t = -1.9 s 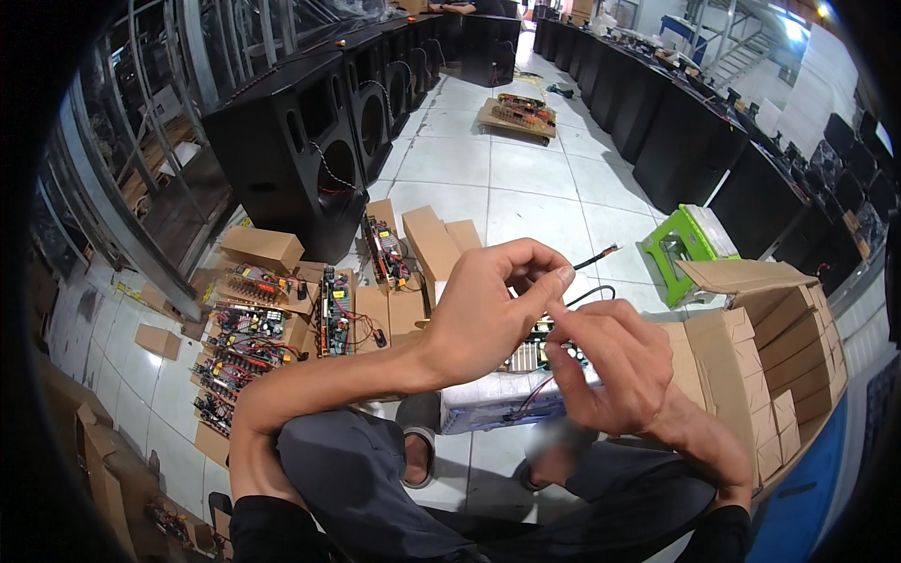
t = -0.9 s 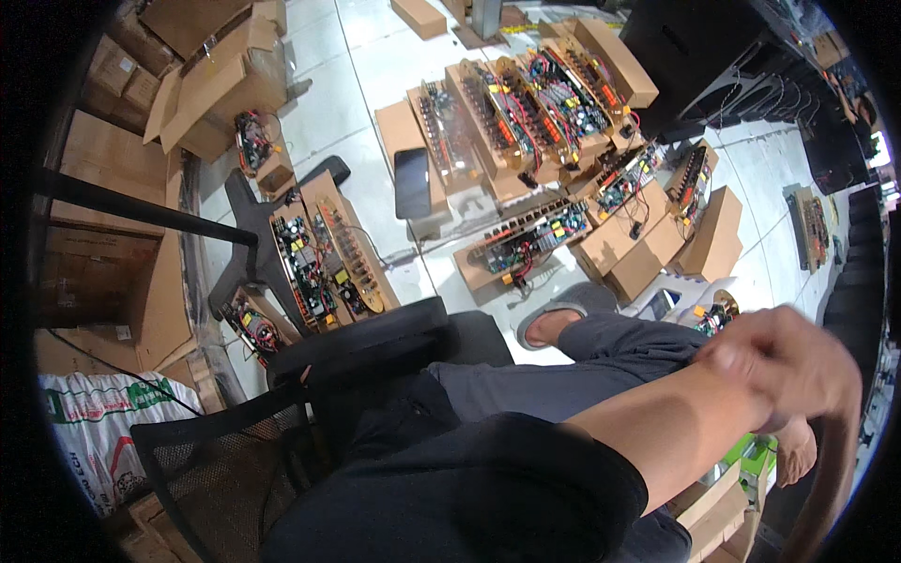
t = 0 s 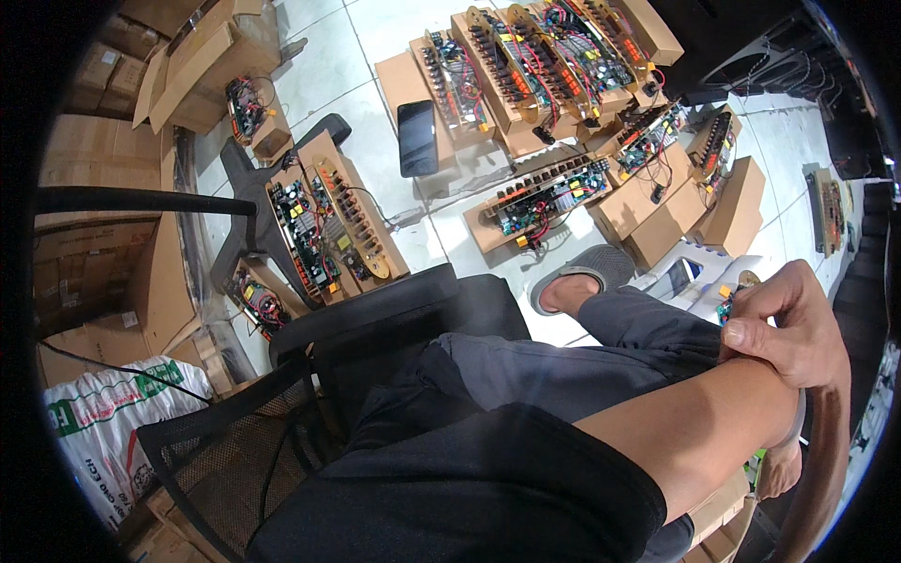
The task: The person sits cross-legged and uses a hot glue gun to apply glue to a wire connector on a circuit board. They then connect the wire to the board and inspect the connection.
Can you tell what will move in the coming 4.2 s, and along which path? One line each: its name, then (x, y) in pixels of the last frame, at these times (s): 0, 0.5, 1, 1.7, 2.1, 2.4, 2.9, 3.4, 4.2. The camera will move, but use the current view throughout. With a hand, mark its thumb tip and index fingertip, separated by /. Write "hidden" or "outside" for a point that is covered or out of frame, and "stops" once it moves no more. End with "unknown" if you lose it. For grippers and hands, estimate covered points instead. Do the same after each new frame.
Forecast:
left hand: (762, 458)/(762, 449) (762, 454)/(761, 445) (760, 453)/(758, 445) (758, 452)/(756, 444) (758, 453)/(755, 446) (747, 463)/(745, 456) (800, 447)/(799, 440) (830, 419)/(826, 413) (819, 423)/(809, 418)
right hand: (715, 340)/(735, 357) (700, 354)/(728, 361) (709, 346)/(743, 351) (719, 333)/(753, 343) (724, 328)/(754, 336) (730, 335)/(751, 336) unknown

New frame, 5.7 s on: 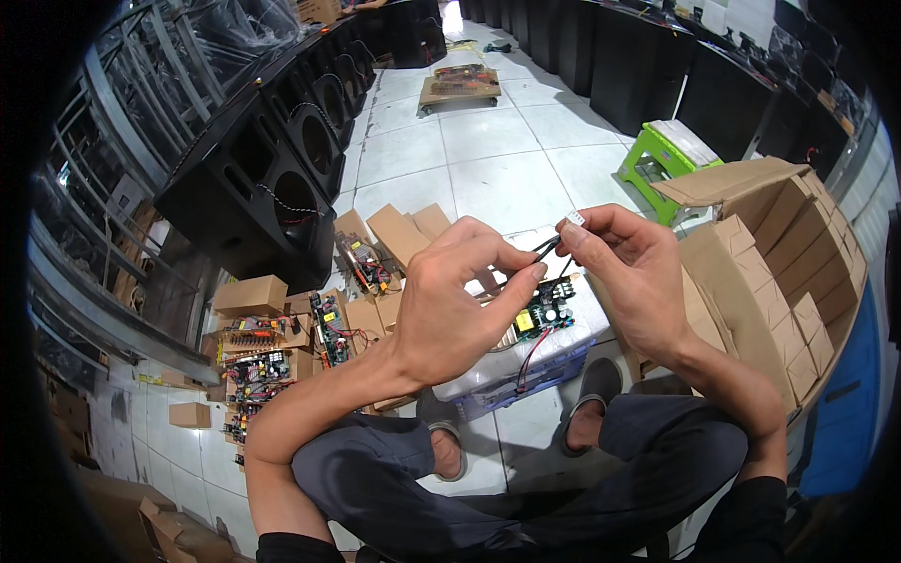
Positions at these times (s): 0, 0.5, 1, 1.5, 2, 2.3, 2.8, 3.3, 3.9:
small white connector housing: (574, 220) (576, 220) (574, 219) (576, 221) (571, 217) (573, 217) (576, 225) (579, 223) (592, 213)
right hand: (568, 236)/(556, 232) (571, 235)/(561, 230) (568, 234)/(556, 232) (568, 238)/(561, 241) (583, 221)/(563, 223) (583, 222)/(569, 224) (588, 224)/(574, 232) (592, 216)/(581, 234) (606, 203)/(593, 228)

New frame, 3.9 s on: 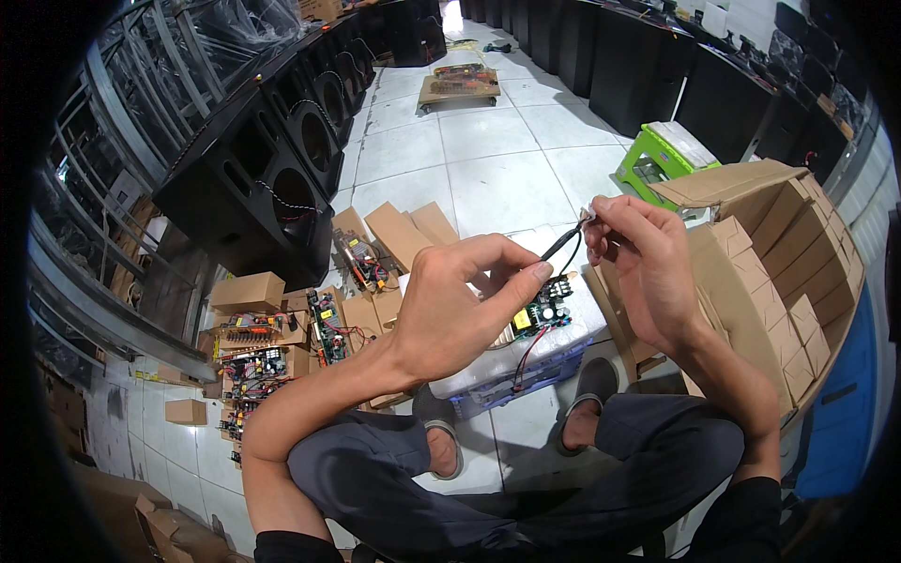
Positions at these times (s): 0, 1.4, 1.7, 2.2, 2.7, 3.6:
black cable: (552, 251) (529, 255) (531, 256) (538, 273) (537, 251) (542, 258)
small white connector housing: (590, 211) (574, 225) (556, 242) (550, 245) (557, 237) (552, 243)
left hand: (537, 278)/(536, 270) (540, 271)/(535, 237) (537, 273)/(537, 244) (527, 269)/(527, 253) (531, 270)/(532, 239) (527, 269)/(528, 249)
right hand: (604, 202)/(591, 227) (585, 229)/(575, 221) (567, 248)/(559, 234) (563, 252)/(555, 240) (569, 245)/(561, 236) (563, 251)/(555, 234)

